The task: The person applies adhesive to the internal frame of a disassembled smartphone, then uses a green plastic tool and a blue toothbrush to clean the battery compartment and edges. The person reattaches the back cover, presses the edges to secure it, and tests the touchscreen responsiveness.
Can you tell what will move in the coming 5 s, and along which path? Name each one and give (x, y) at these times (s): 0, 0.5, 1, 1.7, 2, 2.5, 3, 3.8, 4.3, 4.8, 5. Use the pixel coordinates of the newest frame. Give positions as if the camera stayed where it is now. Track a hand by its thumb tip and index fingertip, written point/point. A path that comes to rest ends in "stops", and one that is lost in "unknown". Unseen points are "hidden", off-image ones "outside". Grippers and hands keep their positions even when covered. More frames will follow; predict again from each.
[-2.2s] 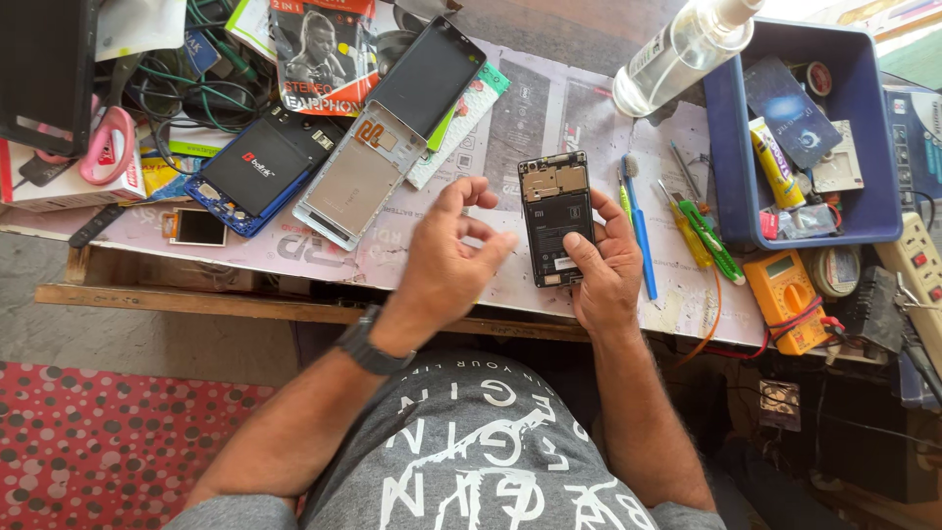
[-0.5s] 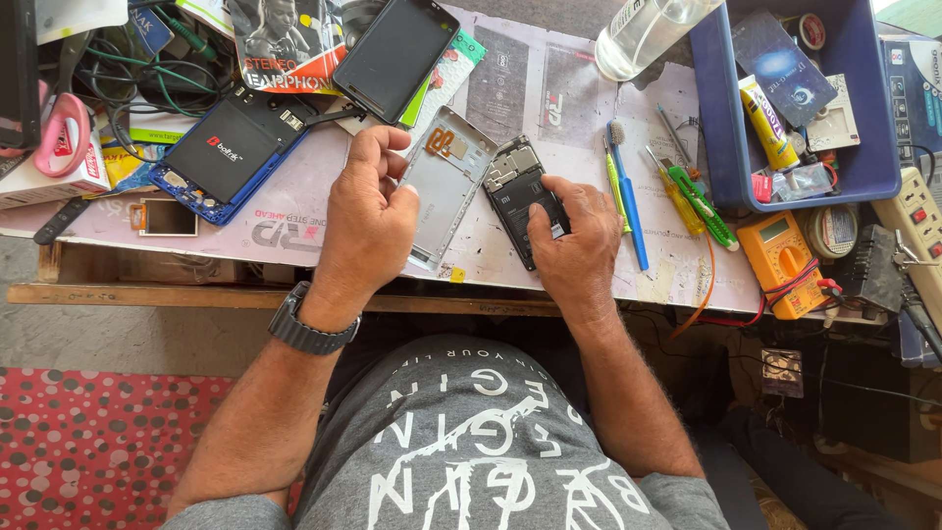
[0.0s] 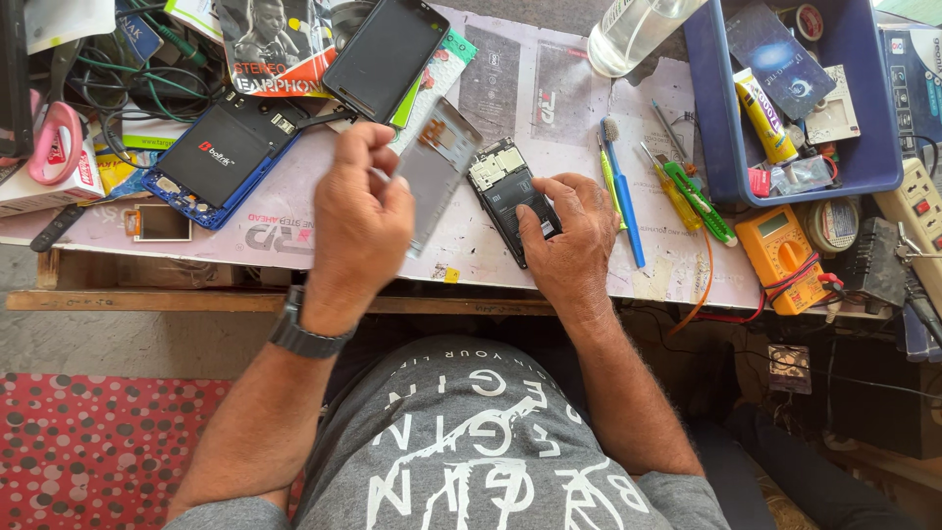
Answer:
opened black smartphone with exposed battery: (514, 202) (511, 198) (512, 198) (510, 201) (509, 199) (515, 199) (530, 197) (481, 223) (486, 227) stops
silver phone back cover: (430, 177) (329, 98) (342, 105) (351, 131) (325, 113) (326, 127) stops
blue toothbrush: (624, 193) (624, 193) (624, 193) (624, 193) (624, 193) (624, 193) (624, 193) (623, 191) (624, 188) (642, 177) (655, 178)
left hand: (392, 180)/(387, 134) (290, 98)/(284, 79) (336, 117)/(305, 90) (436, 168)/(418, 148) (429, 150)/(400, 127) (502, 198)/(464, 155) (497, 188)/(473, 153) (492, 235)/(508, 180) (505, 228)/(515, 192) (495, 230)/(514, 193) (496, 232)/(514, 199)
right hand: (521, 212)/(537, 185) (508, 219)/(537, 185) (496, 226)/(533, 181) (490, 228)/(528, 185) (491, 227)/(528, 187) (501, 227)/(554, 177) (513, 225)/(590, 173) (601, 179)/(621, 174) (601, 177)/(619, 182) (623, 161)/(640, 173) (633, 162)/(646, 157)

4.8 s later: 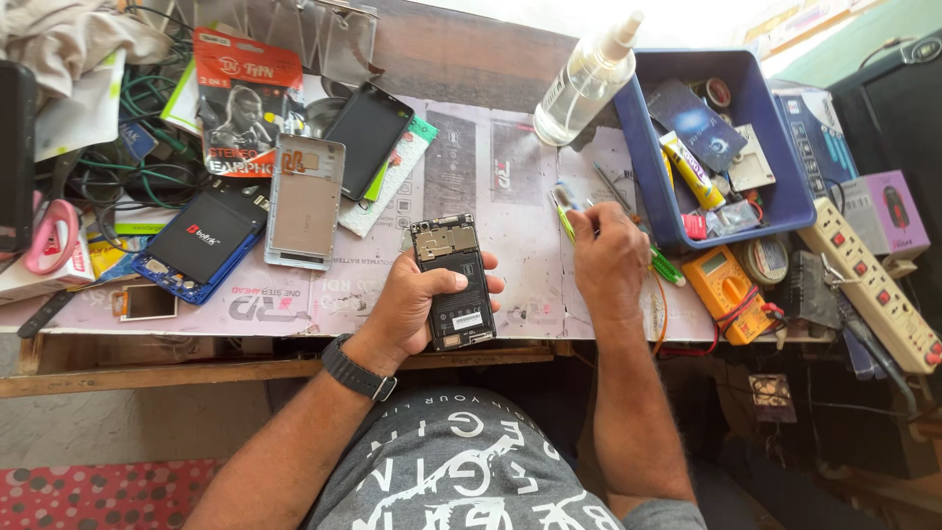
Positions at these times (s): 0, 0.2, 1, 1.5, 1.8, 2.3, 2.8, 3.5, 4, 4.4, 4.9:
opened black smartphone with exposed battery: (453, 281) (454, 282) (454, 288) (449, 288) (452, 297) (454, 303) (453, 303) (459, 297) (458, 302) (461, 308) (459, 310)
blue toothbrush: (589, 224) (598, 223) (575, 283) (604, 294) (572, 329) (558, 287) (560, 249) (550, 305) (566, 262) (564, 283) (576, 265)
right hand: (571, 211)/(588, 221) (577, 211)/(589, 206) (571, 258)/(574, 228) (572, 281)/(563, 269) (531, 332)/(530, 319) (533, 308)/(525, 307) (546, 276)/(542, 282) (525, 318)/(522, 320) (542, 283)/(538, 288) (539, 297)/(526, 300) (550, 286)/(540, 288)

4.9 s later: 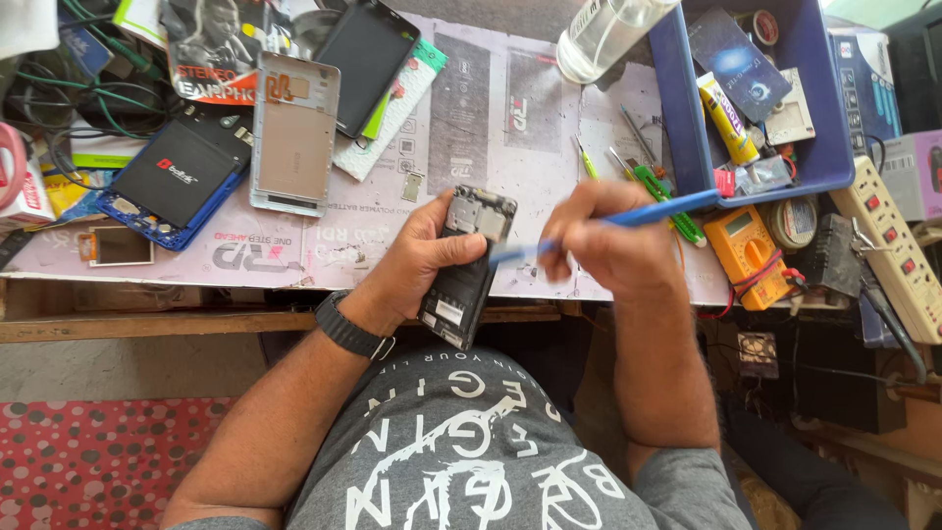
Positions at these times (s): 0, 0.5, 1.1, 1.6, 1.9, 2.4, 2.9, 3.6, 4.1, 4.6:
blue toothbrush: (605, 225) (621, 206) (612, 222) (614, 211) (613, 206) (608, 202) (606, 199) (624, 189) (614, 201) (590, 217)
right hand: (573, 248)/(560, 248) (597, 222)/(580, 219) (591, 225)/(574, 225) (594, 220)/(578, 217) (594, 217)/(579, 213) (597, 212)/(579, 212) (592, 212)/(575, 208) (606, 208)/(589, 207) (575, 202)/(568, 204) (551, 212)/(548, 215)

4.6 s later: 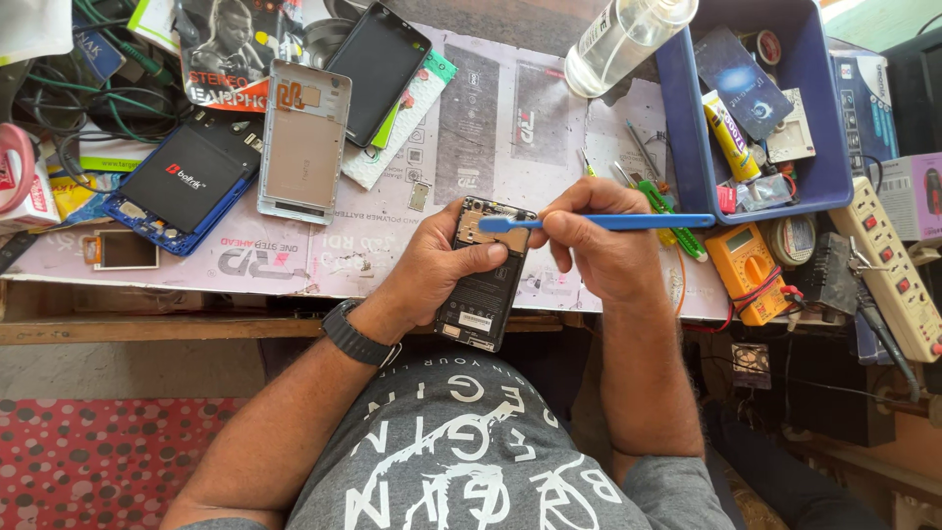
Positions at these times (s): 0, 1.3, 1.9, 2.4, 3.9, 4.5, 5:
opened black smartphone with exposed battery: (484, 274) (457, 251) (464, 255) (467, 257) (449, 241) stops
blue toothbrush: (598, 222) (622, 217) (618, 255) (620, 249) (552, 205) (535, 232) (520, 266)
left hand: (499, 249)/(503, 220) (435, 198)/(490, 211) (411, 195)/(498, 216) (415, 199)/(502, 213) (416, 172)/(494, 207) (427, 171)/(493, 206) (427, 173)/(496, 209)
right hand: (560, 217)/(557, 220) (596, 201)/(592, 202) (600, 257)/(596, 230) (626, 251)/(607, 219) (546, 201)/(536, 191) (515, 223)/(513, 220) (502, 264)/(502, 260)

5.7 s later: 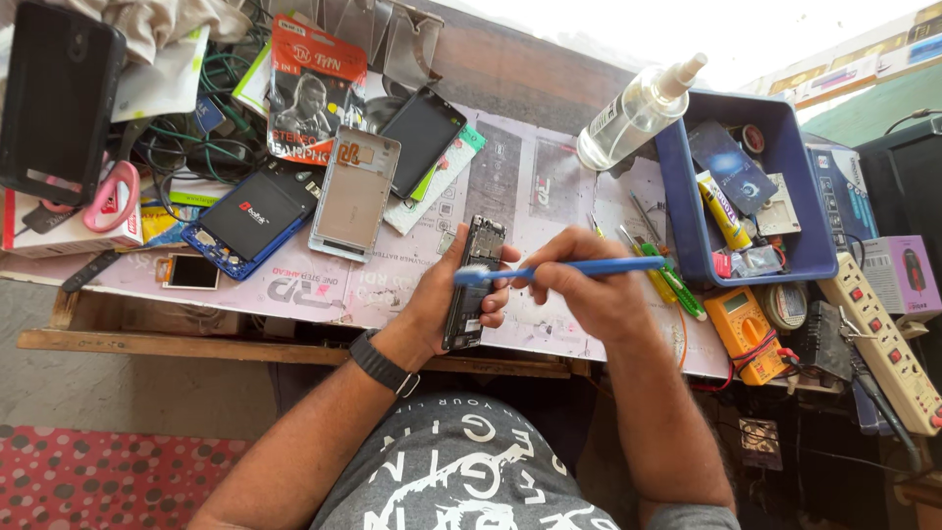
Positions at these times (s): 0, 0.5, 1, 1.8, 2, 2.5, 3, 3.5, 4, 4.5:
blue toothbrush: (559, 269) (553, 287) (551, 314) (550, 347) (563, 332) (563, 334) (577, 340) (587, 338) (585, 333) (617, 315)
left hand: (456, 229)/(511, 261) (446, 232)/(507, 261) (442, 231)/(506, 261) (433, 237)/(493, 250) (433, 236)/(495, 249) (428, 237)/(492, 248) (424, 234)/(490, 248) (430, 236)/(493, 250) (433, 240)/(491, 249) (426, 237)/(490, 246)
right hand: (538, 289)/(534, 285) (527, 301)/(522, 296) (524, 324)/(517, 314) (535, 346)/(529, 340) (549, 330)/(541, 327) (556, 332)/(548, 327) (569, 337)/(561, 329) (576, 338)/(568, 329) (560, 331)/(566, 320) (588, 308)/(597, 297)

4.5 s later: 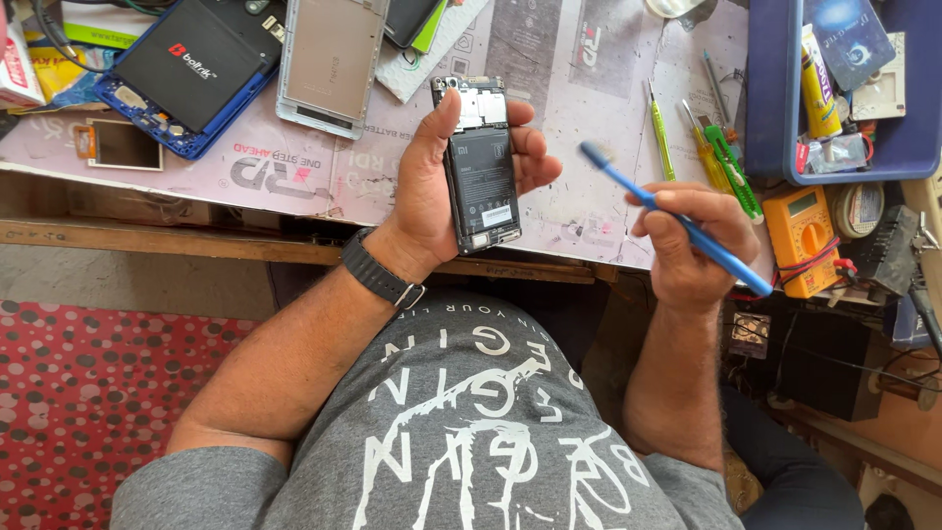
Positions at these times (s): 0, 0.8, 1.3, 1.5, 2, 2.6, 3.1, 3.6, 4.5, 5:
opened black smartphone with exposed battery: (477, 165) (489, 162) (503, 171) (512, 170) (526, 178) (522, 198) (506, 178) (493, 164) (508, 168) (529, 176)
silver phone back cover: (333, 50) (333, 50) (333, 50) (331, 18) outside (677, 135) (610, 111) (612, 73) (608, 166) (600, 189)
blue toothbrush: (676, 219) (648, 212) (633, 208) stops
left hand: (441, 92)/(528, 114) (453, 89)/(534, 98) (458, 83)/(556, 109) (526, 150)/(568, 124) (540, 170)/(575, 128) (509, 126)/(580, 144) (526, 159)/(555, 138) (519, 149)/(536, 132) (471, 99)/(552, 113) (518, 131)/(547, 122)
right hand: (646, 211)/(661, 197) (506, 102)/(517, 51) (373, 8)/outside (363, 75)/outside outside (700, 146)/(720, 141) (722, 110)/(624, 75) (585, 174)/(598, 116) (630, 180)/(622, 110) (634, 171)/(599, 132)

